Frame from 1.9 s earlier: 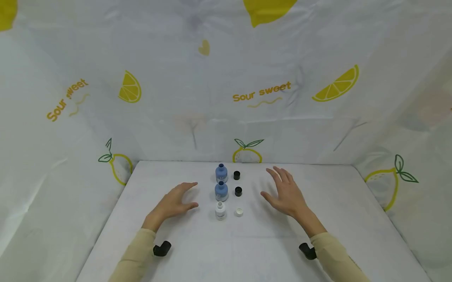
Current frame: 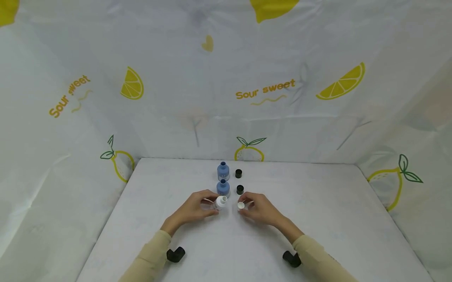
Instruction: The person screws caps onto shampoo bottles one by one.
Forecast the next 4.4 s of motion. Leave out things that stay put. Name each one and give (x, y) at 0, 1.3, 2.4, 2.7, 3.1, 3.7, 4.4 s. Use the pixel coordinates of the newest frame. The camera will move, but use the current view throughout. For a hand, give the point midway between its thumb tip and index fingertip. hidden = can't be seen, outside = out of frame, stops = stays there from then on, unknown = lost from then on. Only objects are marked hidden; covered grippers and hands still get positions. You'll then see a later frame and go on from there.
white bottle cap: (241, 206) (233, 201) stops
right hand: (245, 209) (235, 202) (236, 206) (237, 206) (236, 206) stops

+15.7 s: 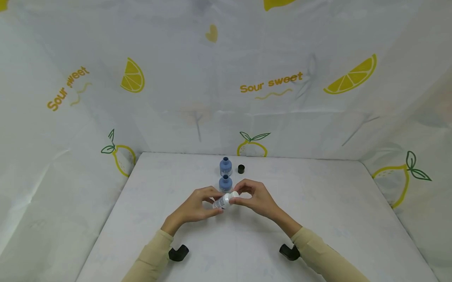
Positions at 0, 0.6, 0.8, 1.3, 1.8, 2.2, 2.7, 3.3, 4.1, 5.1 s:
white bottle cap: (234, 195) (235, 195) (235, 195) (231, 195) (224, 200) stops
left hand: (230, 205) (231, 206) (231, 206) (231, 206) (230, 210) (231, 212) (230, 211) (219, 200) (227, 187) (226, 188)
right hand: (237, 198) (237, 198) (237, 197) (245, 187) (249, 186) (252, 187) (251, 187) (250, 185) (253, 186) (253, 187)

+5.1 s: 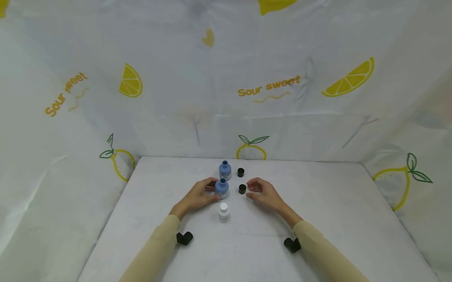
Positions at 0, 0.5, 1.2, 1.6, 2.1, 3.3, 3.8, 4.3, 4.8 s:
black bottle cap: (242, 189) (241, 188) (239, 180) (233, 183) (234, 184) (229, 183) stops
right hand: (252, 190) (247, 189) (244, 182) (237, 186) (238, 185) (233, 184) stops

